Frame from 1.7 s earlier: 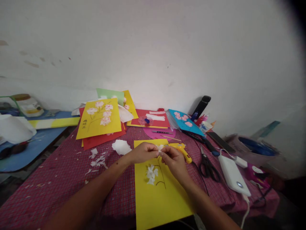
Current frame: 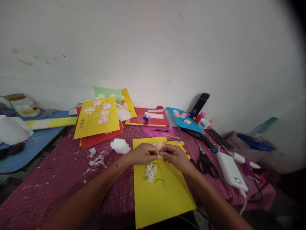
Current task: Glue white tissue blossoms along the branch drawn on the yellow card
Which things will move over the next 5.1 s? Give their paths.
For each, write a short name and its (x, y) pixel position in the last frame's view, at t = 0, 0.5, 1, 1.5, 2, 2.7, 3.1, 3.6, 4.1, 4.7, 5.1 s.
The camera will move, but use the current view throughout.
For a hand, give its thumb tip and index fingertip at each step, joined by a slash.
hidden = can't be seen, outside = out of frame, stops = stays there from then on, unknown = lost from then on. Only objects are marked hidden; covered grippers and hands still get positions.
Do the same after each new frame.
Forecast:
white tissue petal: (159, 152) (157, 152) (158, 152) (159, 147) (156, 146) (160, 146) (159, 146) (158, 147) (160, 146) (157, 146) (157, 146)
left hand: (157, 157)/(156, 160) (156, 158)/(154, 161) (161, 157)/(161, 154) (158, 148)/(158, 149) (152, 148)/(152, 149) (157, 147)/(155, 149) (156, 147)/(154, 149) (154, 148)/(154, 148) (156, 147)/(155, 150) (152, 145)/(154, 144) (148, 148)/(153, 147)
right hand: (160, 153)/(160, 155) (159, 157)/(157, 159) (161, 151)/(161, 152) (162, 149)/(161, 148) (164, 161)/(162, 164) (164, 162)/(162, 164) (164, 162)/(162, 165) (165, 162)/(163, 164) (164, 162)/(162, 164) (165, 162)/(162, 164) (159, 167)/(158, 169)

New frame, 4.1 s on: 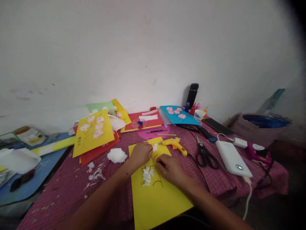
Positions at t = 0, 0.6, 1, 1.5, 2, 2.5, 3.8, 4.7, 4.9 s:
white tissue petal: hidden hidden (152, 171) (153, 157) (150, 156) (151, 157) (160, 144) (160, 162) (160, 162)
left hand: (151, 150)/(150, 153) (144, 149)/(147, 148) (141, 153)/(146, 151) (150, 165)/(150, 159) (148, 159)/(147, 158) (149, 159)/(148, 158) (143, 156)/(148, 150) (142, 154)/(150, 149) (143, 155)/(151, 150)
right hand: (159, 163)/(158, 166) (160, 164)/(157, 166) (155, 170)/(153, 172) (155, 157)/(155, 160) (152, 159)/(150, 153) (150, 159)/(149, 159) (158, 145)/(160, 148) (166, 156)/(163, 155) (174, 146)/(175, 144)

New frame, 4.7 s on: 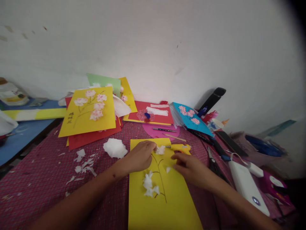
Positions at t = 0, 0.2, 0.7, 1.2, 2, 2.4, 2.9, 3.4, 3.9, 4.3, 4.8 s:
yellow hot glue gun: (182, 148) (183, 149) (185, 148) (172, 132) (165, 134) (165, 133) (165, 132) (165, 130) (165, 128) (166, 126) (167, 124)
left hand: (148, 155)/(158, 152) (148, 156)/(159, 153) (149, 158)/(158, 154) (155, 160)/(158, 157) (157, 161)/(158, 159) stops
right hand: (176, 165)/(171, 162) (185, 155)/(186, 153) (190, 153)/(188, 151) (172, 134)/(178, 135) (170, 138)/(172, 135) (171, 138)/(172, 135) (172, 138)/(172, 136) (171, 138)/(172, 136) (172, 138)/(173, 136) (173, 138)/(174, 135) (175, 138)/(177, 136)

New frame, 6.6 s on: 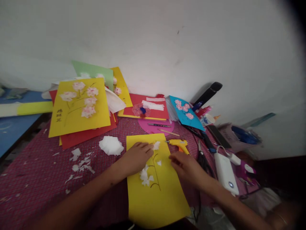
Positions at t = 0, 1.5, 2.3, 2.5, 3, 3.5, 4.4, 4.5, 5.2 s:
white tissue petal: (159, 163) (154, 142) stops
white tissue petal: hidden hidden hidden hidden hidden hidden (152, 161) (153, 157) (151, 152)
right hand: (174, 161)/(171, 162) (156, 139)/(154, 142) (157, 142)/(156, 144) (159, 141)/(155, 143) (161, 140)/(153, 139) (161, 141)/(154, 138) (156, 161)/(154, 163) (157, 156)/(156, 159) (155, 155)/(152, 153)

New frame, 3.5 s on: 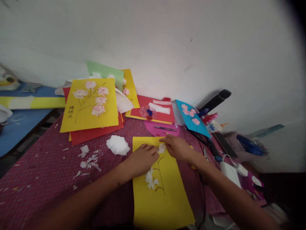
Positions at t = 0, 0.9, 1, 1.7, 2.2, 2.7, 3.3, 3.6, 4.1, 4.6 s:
white tissue petal: hidden (157, 165) (159, 161) (158, 156) (162, 146) (157, 144) (158, 147) stops
left hand: (152, 161)/(158, 158) (151, 157)/(157, 155) (151, 158)/(156, 155) (157, 159)/(158, 158) (157, 157)/(155, 157) (156, 161)/(155, 158) stops
right hand: (168, 145)/(160, 141) (162, 165)/(160, 167) (163, 161)/(162, 163) (161, 159)/(158, 157) (165, 145)/(164, 147) (159, 141)/(157, 144) (159, 144)/(158, 146) (163, 144)/(156, 146) (164, 145)/(156, 147) (165, 144)/(158, 144)

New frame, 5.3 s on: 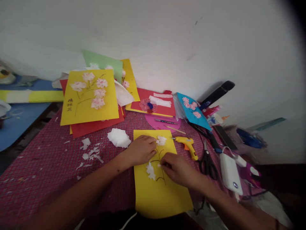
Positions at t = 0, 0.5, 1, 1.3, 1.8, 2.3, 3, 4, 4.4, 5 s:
white tissue petal: (160, 165) (155, 140) (156, 137) (155, 136) (160, 130) (158, 138) (157, 140) (158, 138) stops
left hand: (156, 151)/(155, 150) (158, 143)/(157, 144) (155, 136)/(155, 141) (156, 137)/(156, 140) (157, 146)/(158, 143) (158, 150)/(158, 150) (158, 151)/(158, 152) (155, 149)/(155, 149) stops
right hand: (165, 164)/(163, 166) (159, 140)/(157, 141) (157, 136)/(155, 134) (157, 136)/(157, 137) (162, 130)/(161, 132) (161, 135)/(159, 137) (159, 137)/(158, 139) (168, 138)/(161, 136) (172, 162)/(167, 164) (170, 166)/(166, 167)

